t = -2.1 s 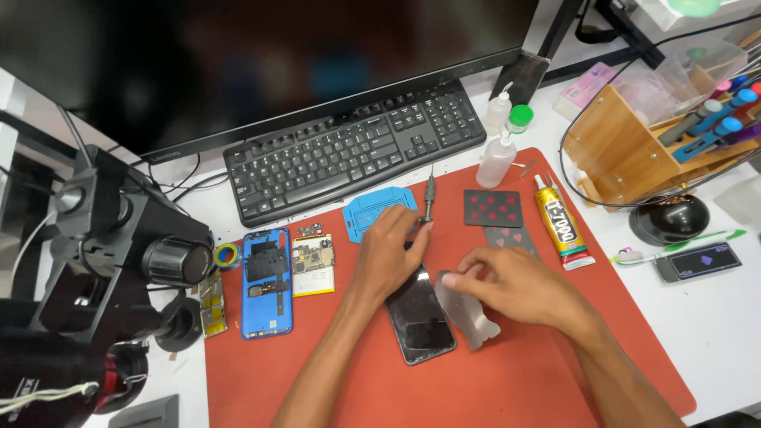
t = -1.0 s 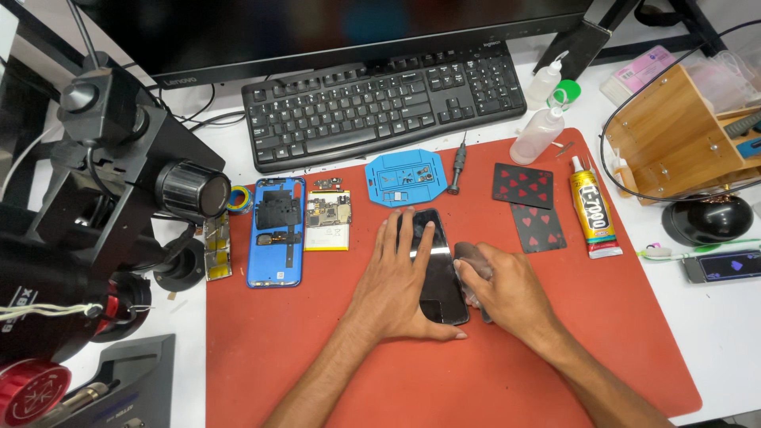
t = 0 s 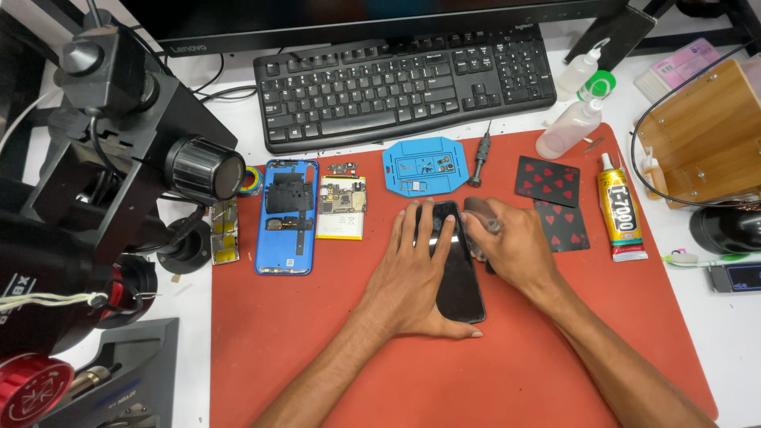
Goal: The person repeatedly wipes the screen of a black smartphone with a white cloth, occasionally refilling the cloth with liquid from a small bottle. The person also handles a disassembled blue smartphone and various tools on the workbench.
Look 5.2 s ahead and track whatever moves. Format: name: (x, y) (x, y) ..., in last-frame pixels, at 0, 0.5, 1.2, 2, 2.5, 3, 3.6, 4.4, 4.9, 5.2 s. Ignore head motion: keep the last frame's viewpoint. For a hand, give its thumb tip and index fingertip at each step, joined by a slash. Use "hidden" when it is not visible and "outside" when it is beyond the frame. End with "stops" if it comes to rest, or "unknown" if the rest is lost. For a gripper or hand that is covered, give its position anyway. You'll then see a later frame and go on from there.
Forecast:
thin metal pry card: (480, 226) (478, 211) (475, 209) (497, 266) (480, 208) (475, 209) (480, 232) (493, 252) stops
right hand: (463, 217)/(483, 230) (465, 205)/(475, 218) (462, 200)/(471, 213) (478, 262)/(484, 274) (462, 204)/(468, 219) (455, 203)/(466, 214) (461, 231)/(472, 244) (477, 243)/(481, 263) (473, 247)/(476, 265) (473, 252)/(478, 271)

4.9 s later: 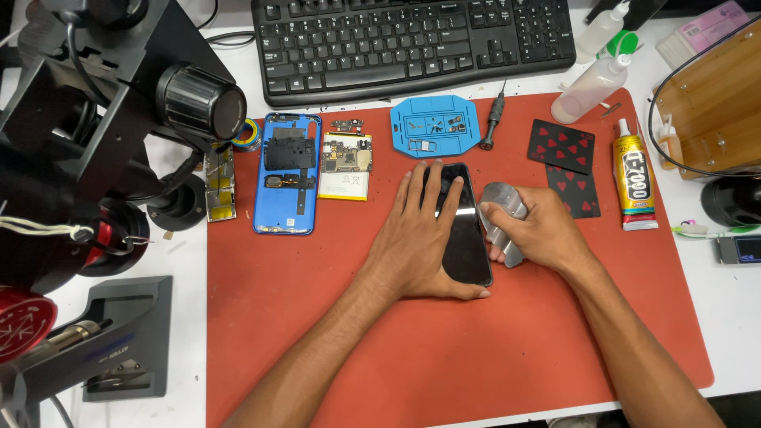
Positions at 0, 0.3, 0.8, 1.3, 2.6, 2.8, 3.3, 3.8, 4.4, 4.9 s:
thin metal pry card: (503, 218) (504, 220) (505, 239) (512, 270) (499, 231) (498, 227) (494, 205) (489, 190) (484, 172) (469, 172)
right hand: (485, 210)/(487, 229) (484, 215)/(489, 234) (485, 235)/(495, 256) (492, 267)/(499, 290) (482, 220)/(493, 249) (481, 215)/(490, 242) (478, 193)/(490, 223) (473, 175)/(488, 207) (466, 159)/(483, 187) (452, 165)/(470, 188)

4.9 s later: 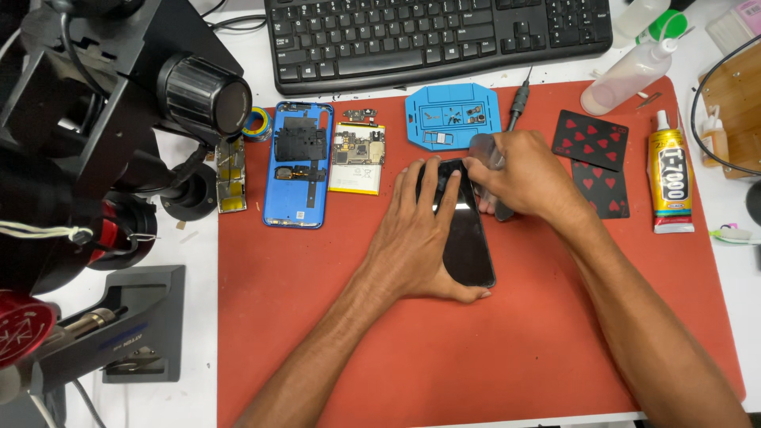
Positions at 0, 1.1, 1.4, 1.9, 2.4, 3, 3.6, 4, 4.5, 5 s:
thin metal pry card: (486, 166) (502, 225) (511, 253) (517, 274) (521, 287) (521, 302) (525, 298) (525, 298) (525, 298) (521, 289)
right hand: (468, 158)/(486, 183) (478, 217)/(495, 239) (487, 247)/(506, 273) (493, 268)/(517, 291) (494, 275)/(511, 304) (495, 290)/(510, 318) (502, 278)/(510, 302) (501, 278)/(510, 302) (499, 279)/(509, 305) (499, 269)/(506, 302)

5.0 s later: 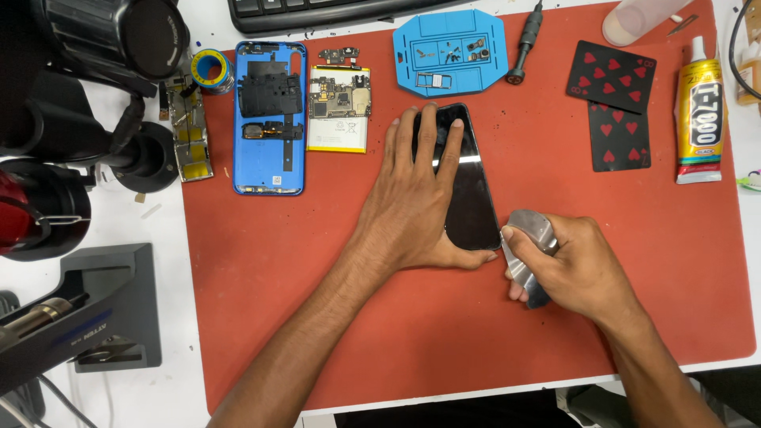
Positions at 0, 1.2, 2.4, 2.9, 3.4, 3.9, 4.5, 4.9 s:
thin metal pry card: (530, 251) (507, 182) (490, 130) (492, 117) (490, 113) (495, 114) (499, 121) (502, 126)
right hand: (505, 229)/(513, 265) (498, 166)/(525, 198) (476, 110)/(502, 143) (471, 95)/(502, 135) (465, 85)/(491, 129) (470, 96)/(493, 125) (467, 109)/(488, 135) (472, 121)/(490, 139)

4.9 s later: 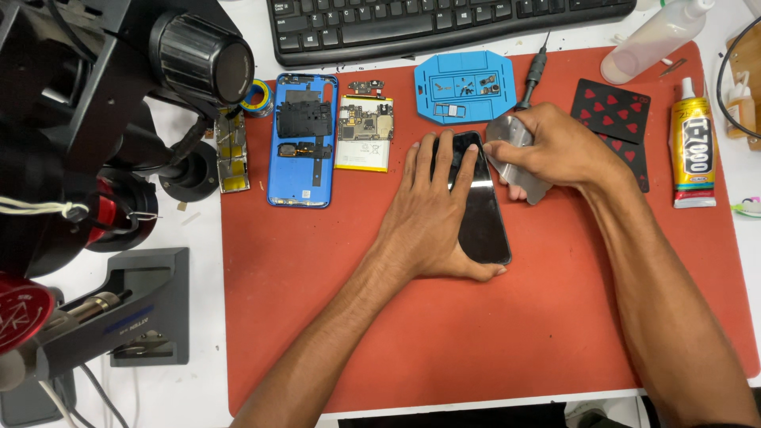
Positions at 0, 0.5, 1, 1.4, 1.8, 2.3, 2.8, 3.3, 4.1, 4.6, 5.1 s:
thin metal pry card: (512, 152) (508, 153) (506, 148) (506, 146) (509, 136) (515, 154) (516, 158) (515, 161) (506, 153) (505, 149) (506, 146)
right hand: (485, 148)/(501, 164) (486, 140)/(501, 158) (485, 130)/(514, 157) (484, 124)/(498, 153) (491, 111)/(497, 142) (488, 133)/(507, 159) (487, 142)/(507, 165) (489, 145)/(508, 166) (487, 128)/(510, 157) (487, 118)/(499, 152) (492, 111)/(501, 145)

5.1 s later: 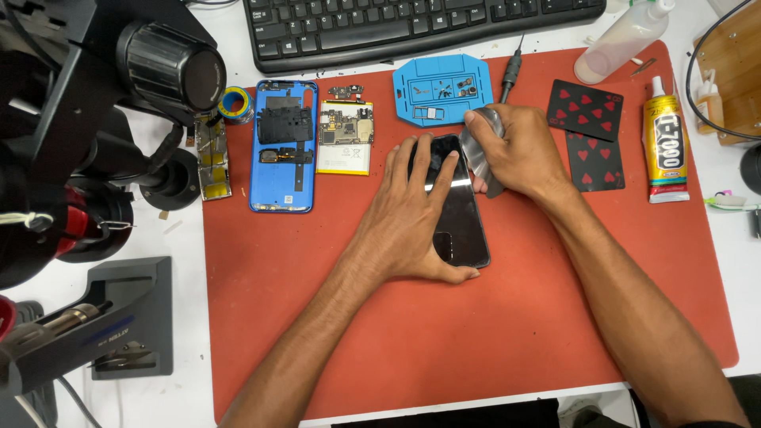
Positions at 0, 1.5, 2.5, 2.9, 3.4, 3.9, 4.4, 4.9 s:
thin metal pry card: (483, 146) (489, 156) (481, 149) (481, 147) (491, 133) (497, 151) (493, 155) (485, 155)
right hand: (468, 112)/(479, 146) (464, 135)/(478, 160) (464, 117)/(490, 150) (464, 111)/(475, 140) (473, 87)/(484, 124) (471, 135)/(476, 146) (464, 140)/(476, 159) (458, 138)/(491, 157)

